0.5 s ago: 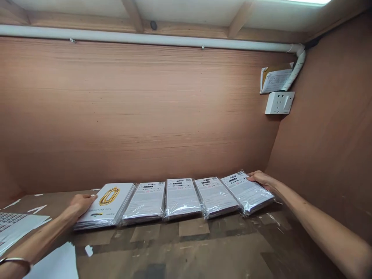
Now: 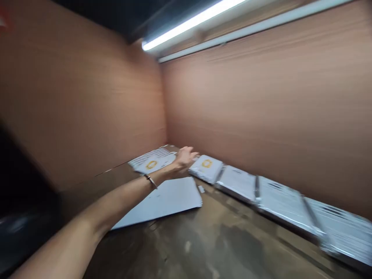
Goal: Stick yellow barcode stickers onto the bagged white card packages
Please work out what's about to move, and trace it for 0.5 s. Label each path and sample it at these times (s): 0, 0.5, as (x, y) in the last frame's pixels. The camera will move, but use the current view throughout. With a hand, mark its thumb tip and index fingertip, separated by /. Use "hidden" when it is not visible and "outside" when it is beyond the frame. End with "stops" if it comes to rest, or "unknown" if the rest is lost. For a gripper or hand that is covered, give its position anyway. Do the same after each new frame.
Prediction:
left hand: (196, 155)/(192, 158) outside

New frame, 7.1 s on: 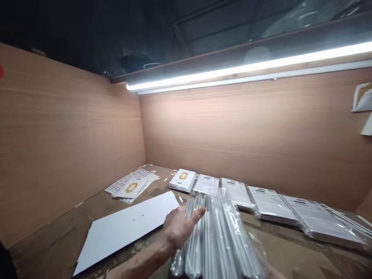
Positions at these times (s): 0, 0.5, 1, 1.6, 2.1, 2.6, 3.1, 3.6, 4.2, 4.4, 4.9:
stack of bagged white card packages: hidden hidden hidden (237, 242) (295, 271) outside outside outside outside stops
stack of bagged white card packages: hidden hidden hidden hidden hidden hidden hidden hidden (226, 249) (236, 256) (268, 249)
bundle of bagged white card packages: (215, 236) (216, 234) (210, 243) (207, 238) (210, 229) (208, 235) (205, 236) (203, 236) (192, 237) (181, 241) (182, 236)
left hand: (204, 206)/(194, 222) (208, 209)/(190, 190) (229, 249)/(241, 232) (228, 250)/(240, 237) (226, 245)/(237, 235) (225, 244)/(236, 234) (220, 241)/(231, 232) (219, 241)/(230, 232) (216, 244)/(225, 220) (212, 242)/(221, 234) (211, 241)/(219, 235)

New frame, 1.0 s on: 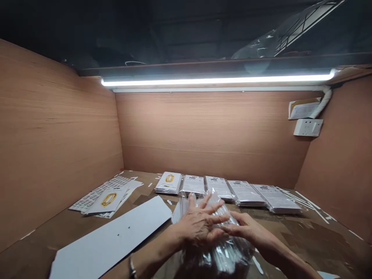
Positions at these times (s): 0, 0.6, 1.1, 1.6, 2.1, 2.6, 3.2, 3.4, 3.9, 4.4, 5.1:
stack of bagged white card packages: hidden (232, 228) (269, 242) (306, 234) (304, 236) (305, 239) (309, 246) stops
stack of bagged white card packages: hidden hidden hidden hidden hidden hidden (222, 238) (228, 243) (252, 230) (255, 229) (255, 229)
stack of bagged white card packages: hidden hidden hidden hidden hidden hidden hidden (207, 257) (207, 256) (204, 257) (211, 225)
stack of bagged white card packages: hidden hidden hidden hidden hidden hidden hidden (189, 257) (188, 254) (187, 255) (181, 258)
bundle of bagged white card packages: (209, 236) (205, 233) (207, 224) (207, 229) (204, 231) (202, 231) (193, 235) (183, 242) (183, 237) (181, 238) (165, 254)
left hand: (226, 236)/(233, 220) (226, 237)/(233, 224) (223, 234)/(229, 224) (222, 233)/(228, 223) (217, 232)/(225, 222) (217, 232)/(224, 223) (216, 235)/(219, 212) (212, 234)/(217, 226) (211, 234)/(215, 228) (211, 234)/(214, 226) (197, 233)/(202, 223)
right hand: (225, 229)/(214, 216) (239, 232)/(225, 217) (298, 249)/(284, 236) (248, 233)/(240, 217) (302, 261)/(295, 233) unknown

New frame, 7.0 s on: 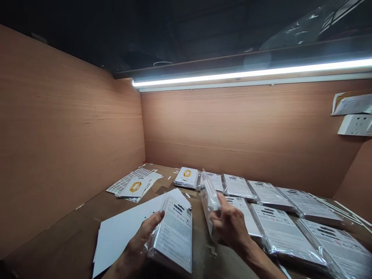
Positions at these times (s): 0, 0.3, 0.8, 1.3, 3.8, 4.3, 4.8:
stack of bagged white card packages: (187, 177) (187, 177) (187, 177) (187, 177) (186, 176) (192, 170) (200, 161)
stack of bagged white card packages: (210, 205) (201, 212) (209, 217) (207, 206) stops
bundle of bagged white card packages: (173, 232) (167, 239) (162, 237) (181, 234) (175, 208) stops
left hand: (164, 216)/(174, 211) (156, 237)/(165, 218) (148, 234)/(156, 217) (156, 225)/(165, 207) (185, 175)/(176, 176) unknown
right hand: (214, 211)/(213, 195) (190, 219)/(189, 208) (193, 223)/(194, 217) (190, 222)/(187, 214) (204, 206)/(202, 205) (205, 206)/(203, 206) (211, 173)/(211, 158)

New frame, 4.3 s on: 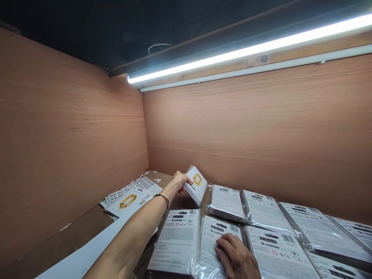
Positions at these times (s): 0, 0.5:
stack of bagged white card packages: (201, 187) (210, 179)
right hand: (220, 248)/(216, 246) (228, 202)/(228, 175)

